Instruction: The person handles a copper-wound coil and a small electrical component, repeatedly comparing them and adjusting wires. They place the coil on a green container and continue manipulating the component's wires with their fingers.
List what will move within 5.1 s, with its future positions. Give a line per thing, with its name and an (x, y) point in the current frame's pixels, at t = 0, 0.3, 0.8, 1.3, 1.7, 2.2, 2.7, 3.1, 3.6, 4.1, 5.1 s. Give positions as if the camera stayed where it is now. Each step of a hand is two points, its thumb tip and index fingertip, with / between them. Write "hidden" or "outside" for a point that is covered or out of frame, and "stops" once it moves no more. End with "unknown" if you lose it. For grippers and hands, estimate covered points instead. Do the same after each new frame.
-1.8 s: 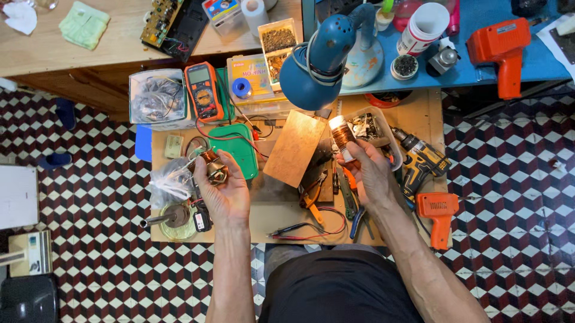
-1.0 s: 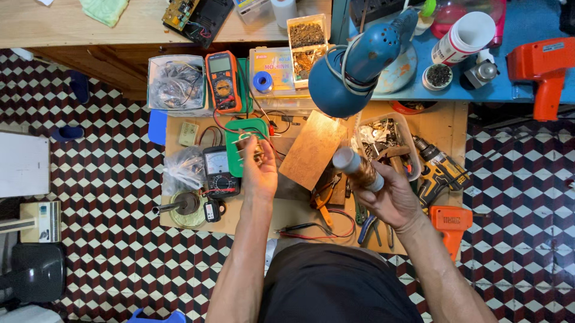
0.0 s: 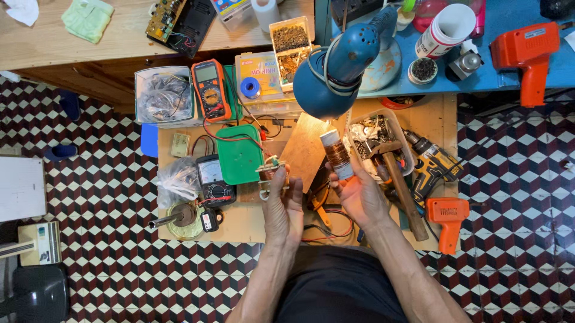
copper wire coil on white tube: (337, 154) (316, 200) (326, 172) (308, 142) (302, 138) (311, 137) (312, 141) (307, 152) (240, 216) (233, 217) (239, 136)
small transformer component with wires: (271, 177) (263, 175) (277, 144) (268, 128) (266, 127) (268, 134) (275, 134) (267, 152) (207, 246) (203, 243) (204, 148)
rectangular wooden block: (305, 151) (305, 151) (305, 151) (305, 151) (305, 151) (299, 150) (303, 153) (301, 165) (242, 230) (238, 231) (236, 152)
left hand: (280, 174)/(275, 168) (270, 168)/(265, 164) (292, 143)/(279, 137) (270, 123)/(269, 123) (266, 123)/(266, 122) (269, 127)/(267, 128) (275, 126)/(279, 127) (265, 147)/(268, 145) (198, 243)/(207, 239) (196, 243)/(203, 237) (199, 142)/(205, 146)
right hand: (354, 161)/(339, 154) (332, 182)/(320, 188) (332, 164)/(332, 164) (311, 124)/(318, 121) (307, 118)/(320, 121) (300, 140)/(318, 137) (304, 143)/(315, 134) (297, 156)/(307, 147) (234, 231)/(254, 198) (227, 231)/(239, 209) (230, 143)/(238, 134)

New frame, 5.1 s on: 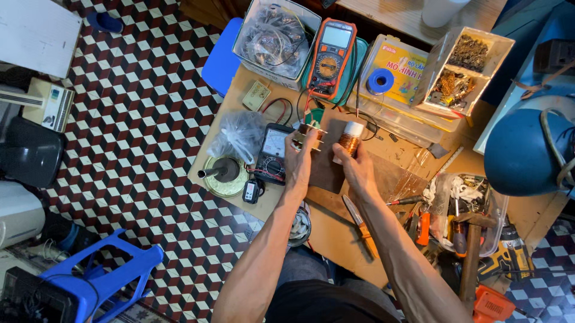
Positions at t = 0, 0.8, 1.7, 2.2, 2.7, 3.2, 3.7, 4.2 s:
copper wire coil on white tube: (348, 142) (349, 132) (368, 164) (416, 188) (430, 197) (418, 194) (390, 175) (380, 170)
small transformer component with wires: (308, 137) (304, 131) (324, 154) (374, 168) (397, 164) (389, 171) (348, 167) (334, 155)
rectangular wooden block: (330, 154) (331, 143) (353, 163) (397, 181) (416, 182) (408, 180) stops
green lidded plastic container: (314, 117) (314, 117) (332, 140) (335, 164) (335, 164) (335, 164) (340, 161) (346, 166)
left hand: (312, 132)/(305, 133) (307, 124)/(299, 131) (331, 152)/(315, 149) (387, 169)/(367, 161) (414, 166)/(390, 154) (405, 177)/(382, 163) (363, 173)/(343, 157) (346, 156)/(328, 148)
right hand: (336, 146)/(343, 137) (333, 133)/(348, 129) (353, 162)/(360, 160) (401, 183)/(402, 183) (420, 191)/(424, 187) (407, 190)/(406, 189) (378, 174)/(374, 174) (368, 169)/(366, 171)

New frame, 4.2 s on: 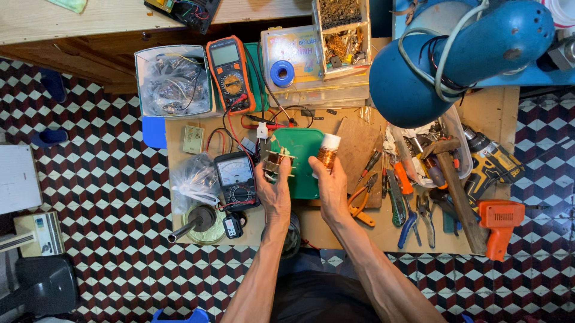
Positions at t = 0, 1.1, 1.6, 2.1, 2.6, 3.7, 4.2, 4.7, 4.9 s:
copper wire coil on white tube: (327, 153) (376, 149) hidden hidden hidden hidden hidden hidden hidden
small transformer component with wires: (277, 164) (338, 159) (343, 152) (344, 145) (341, 128) (349, 127) stops
green lidded plastic container: (299, 163) (355, 155) (363, 155) stops
left hand: (285, 162)/(271, 159) (336, 155)/(333, 153) (353, 148)/(332, 146) (355, 132)/(335, 132) (359, 121)/(338, 122) (364, 121)/(349, 123) (365, 121)/(348, 125) stops
right hand: (314, 160)/(316, 160) (361, 159)/(391, 125) (371, 154)/(370, 150) (371, 145)/(373, 140) (379, 134)/(377, 134) (374, 131)/(375, 126) (373, 133)/(374, 128) (373, 129)/(369, 130) (373, 129)/(368, 131)

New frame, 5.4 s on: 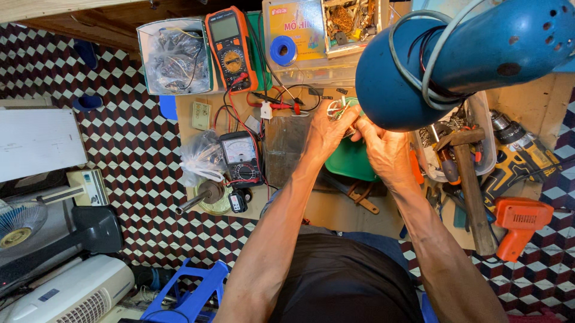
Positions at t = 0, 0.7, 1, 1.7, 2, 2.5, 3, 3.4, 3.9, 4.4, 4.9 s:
small transformer component with wires: (341, 114) (333, 125) (326, 127) (336, 130) (341, 137) (343, 129) (346, 120) stops
left hand: (355, 109)/(347, 109) (342, 121)/(323, 107) (335, 130)/(315, 115) (345, 140)/(320, 113) (347, 135)/(337, 120) (339, 131)/(344, 115) (344, 130)/(350, 111) (344, 131)/(349, 111) (344, 132)/(346, 106) (347, 128)/(342, 108) (348, 129)/(343, 110)
right hand: (360, 120)/(358, 120) (358, 142)/(359, 143) (353, 143)/(358, 147) (359, 129)/(354, 133) (358, 126)/(352, 133) (352, 128)/(350, 133) (357, 123)/(359, 122) (356, 126)/(357, 126) (355, 128)/(356, 123) (359, 125)/(359, 121) (359, 122)/(360, 124)

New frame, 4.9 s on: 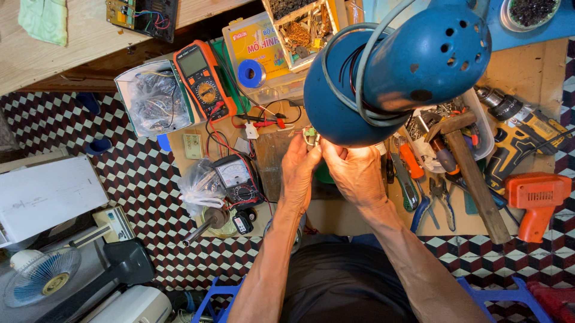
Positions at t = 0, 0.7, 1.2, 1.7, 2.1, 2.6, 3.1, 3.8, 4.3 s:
small transformer component with wires: (312, 137) (308, 140) (314, 139) (320, 140) (322, 147) stops
left hand: (318, 147)/(315, 126) (326, 147)/(301, 126) (321, 149)/(318, 133) (323, 147)/(320, 139) (319, 145)/(302, 136) (321, 141)/(316, 139) (321, 142)/(317, 143) stops

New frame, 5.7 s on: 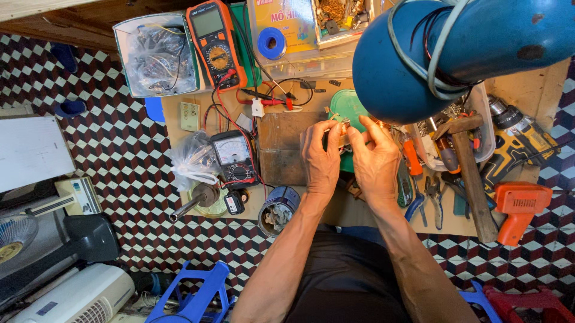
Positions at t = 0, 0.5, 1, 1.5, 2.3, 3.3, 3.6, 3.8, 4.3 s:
right hand: (353, 130)/(361, 119) (351, 124)/(352, 120) (353, 125)/(355, 125) (355, 123)/(355, 126) (356, 122)/(358, 125) (347, 130)/(351, 125) (349, 129)/(350, 128) (347, 131)/(349, 127) (342, 136)/(344, 132)

